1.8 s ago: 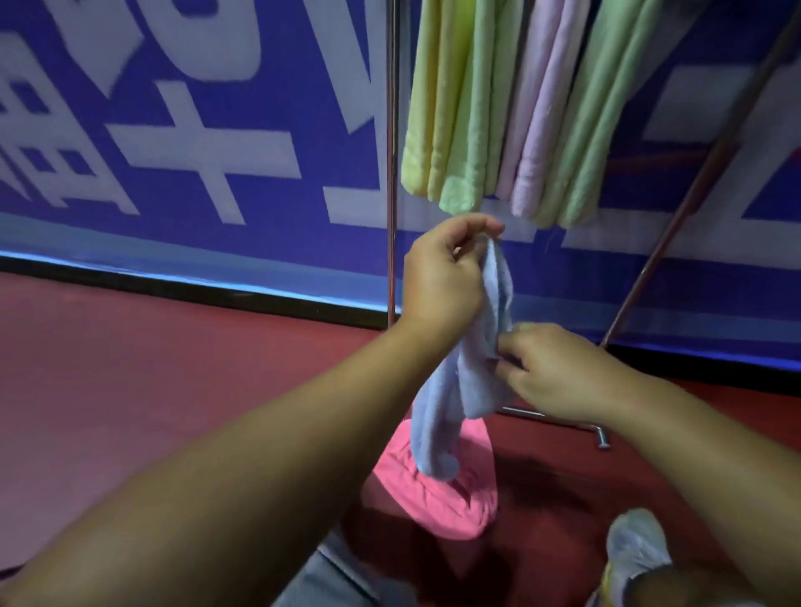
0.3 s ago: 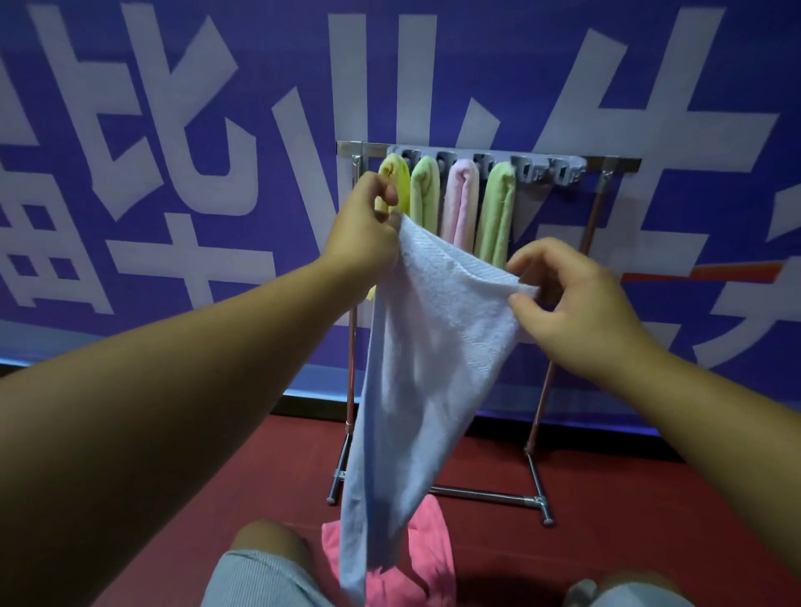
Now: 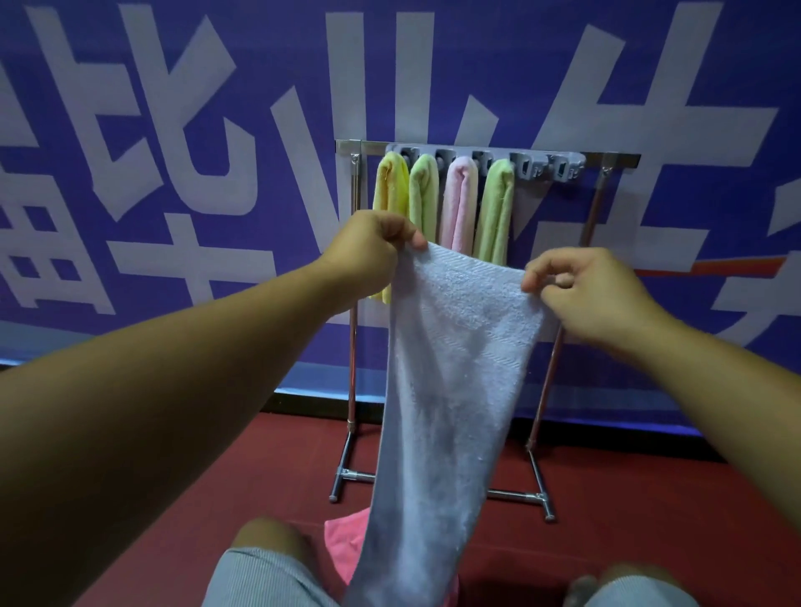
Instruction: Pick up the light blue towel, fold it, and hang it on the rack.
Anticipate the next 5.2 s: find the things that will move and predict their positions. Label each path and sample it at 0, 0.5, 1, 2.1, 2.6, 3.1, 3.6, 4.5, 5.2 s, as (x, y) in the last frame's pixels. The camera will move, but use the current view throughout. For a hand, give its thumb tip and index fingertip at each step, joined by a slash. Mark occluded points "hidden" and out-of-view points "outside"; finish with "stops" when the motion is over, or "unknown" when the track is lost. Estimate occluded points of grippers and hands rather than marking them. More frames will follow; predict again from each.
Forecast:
light blue towel: (438, 407) (449, 435) (424, 453) (465, 466) (439, 460) (460, 472) (463, 445) (463, 421) (452, 362)
left hand: (375, 254)/(422, 255) (402, 287)/(434, 284) (432, 302)/(456, 308) (457, 326)/(461, 325) (449, 320)/(468, 316) (445, 324)/(481, 312) (452, 293)/(483, 277) (441, 456)/(437, 481) (495, 269)/(494, 301)
right hand: (551, 293)/(524, 295) (522, 331)/(500, 332) (462, 335)/(447, 332) (476, 344)/(477, 326) (494, 349)/(506, 340) (500, 338)/(504, 332) (487, 292)/(503, 274) (545, 227)/(544, 240) (507, 270)/(484, 274)

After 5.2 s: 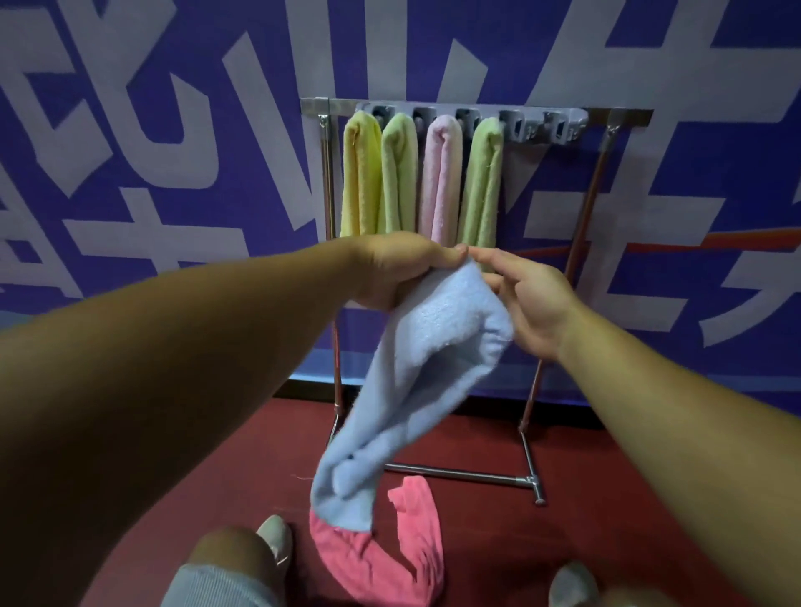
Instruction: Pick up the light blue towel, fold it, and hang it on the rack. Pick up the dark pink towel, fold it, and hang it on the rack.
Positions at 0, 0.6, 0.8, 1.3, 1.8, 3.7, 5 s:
light blue towel: (419, 363) (548, 233) (556, 218) (525, 169) (522, 201) hidden (460, 310)
dark pink towel: (382, 569) (382, 569) hidden hidden hidden (385, 532) (402, 463)
left hand: (470, 253)/(470, 291) (543, 186)/(544, 198) (542, 157)/(545, 167) (524, 88)/(527, 81) (507, 126)/(538, 117) (389, 546)/(391, 549) (422, 475)/(429, 503)
right hand: (484, 255)/(459, 259) (564, 155)/(558, 166) (578, 139)/(577, 146) (552, 98)/(558, 114) (553, 138)/(554, 134) (416, 556)/(409, 559) (433, 433)/(427, 436)

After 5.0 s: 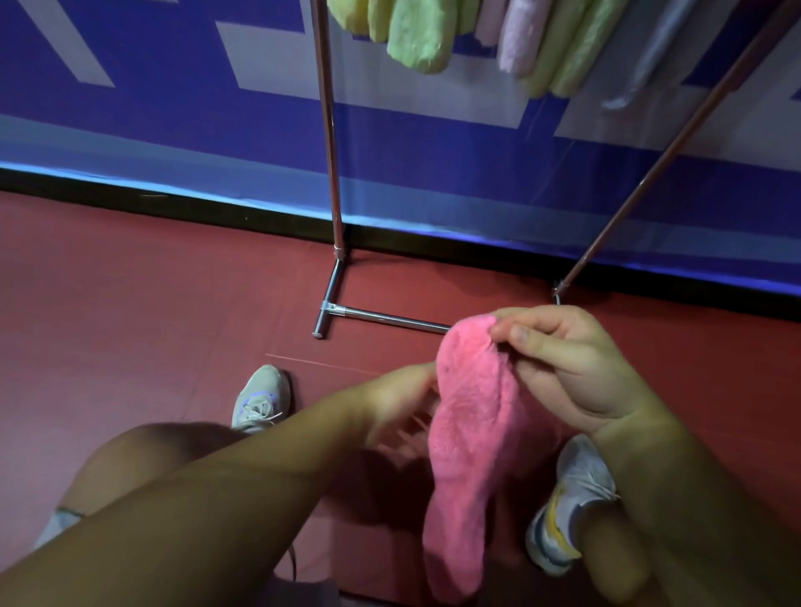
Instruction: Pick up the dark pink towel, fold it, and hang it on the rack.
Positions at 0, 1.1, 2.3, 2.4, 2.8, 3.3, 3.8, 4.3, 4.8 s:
dark pink towel: (469, 438) (466, 275) (461, 286) (460, 274) (443, 317) (426, 312) (443, 337) (587, 286) (763, 449)
left hand: (458, 374)/(463, 408) (451, 249)/(462, 250) (455, 263)/(459, 250) (466, 266)/(462, 251) (428, 259)/(433, 256) (401, 273)/(409, 270) (378, 241)/(377, 252) unknown
right hand: (515, 343)/(490, 339) (483, 247)/(471, 242) (462, 264)/(449, 261) (456, 273)/(452, 249) (466, 321)/(467, 320) (496, 288)/(501, 288) (556, 246)/(572, 251) unknown

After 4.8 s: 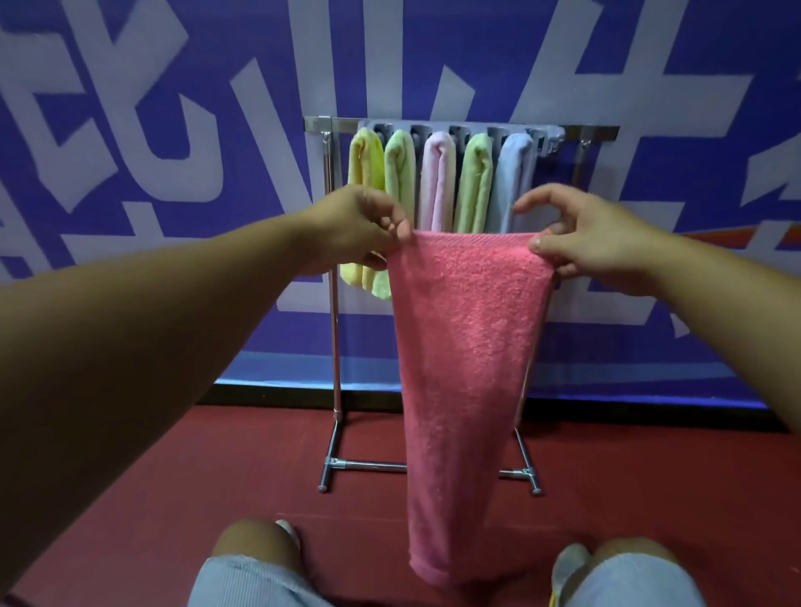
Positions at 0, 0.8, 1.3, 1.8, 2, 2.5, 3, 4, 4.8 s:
dark pink towel: (463, 388) (448, 390) (459, 387) (454, 369) (457, 351) (479, 352) (493, 332) (393, 402) (566, 277)
left hand: (389, 250)/(407, 248) (459, 222)/(460, 217) (443, 200)/(458, 200) (450, 164)/(469, 144) (472, 268)/(451, 225) (481, 461)/(483, 433) (489, 464)/(486, 457) (435, 290)/(465, 311) (560, 218)/(561, 219)
right hand: (532, 248)/(513, 226) (455, 229)/(469, 206) (465, 229)/(483, 207) (476, 200)/(477, 188) (467, 168)/(473, 154) (470, 133)/(472, 139) (500, 128)/(502, 142) (439, 270)/(430, 301) (568, 195)/(562, 218)

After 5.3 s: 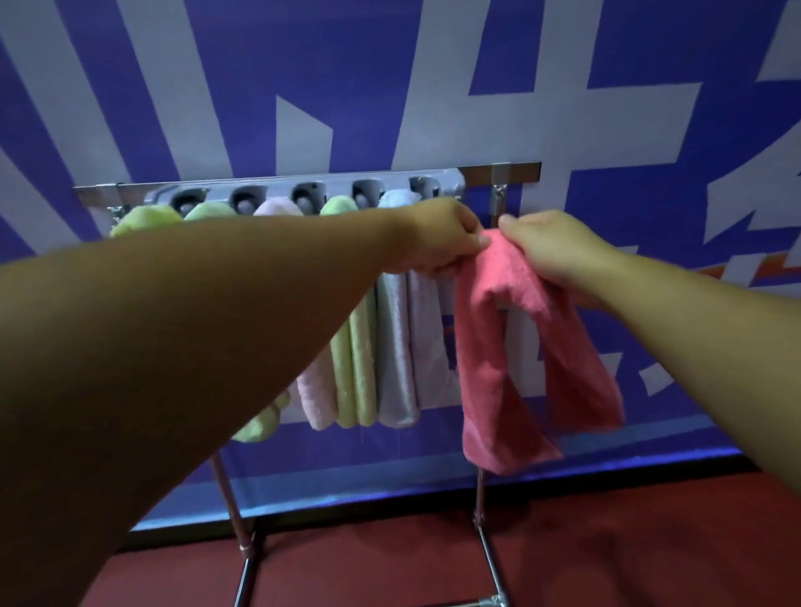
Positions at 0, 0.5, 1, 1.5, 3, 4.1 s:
light blue towel: (408, 319) (408, 319) (408, 319) (408, 319) (406, 289) (409, 303)
dark pink towel: (513, 338) (456, 275) (461, 305) (448, 303) (461, 280) (458, 289)
left hand: (487, 240)/(477, 258) (455, 166)/(452, 162) (427, 206)/(456, 202) (400, 229)/(436, 174) (408, 368)/(413, 342) (338, 405)/(344, 381)
right hand: (497, 216)/(506, 258) (480, 160)/(479, 181) (488, 175)/(477, 182) (458, 182)/(455, 190) (424, 339)/(425, 343) (427, 359)/(420, 360)

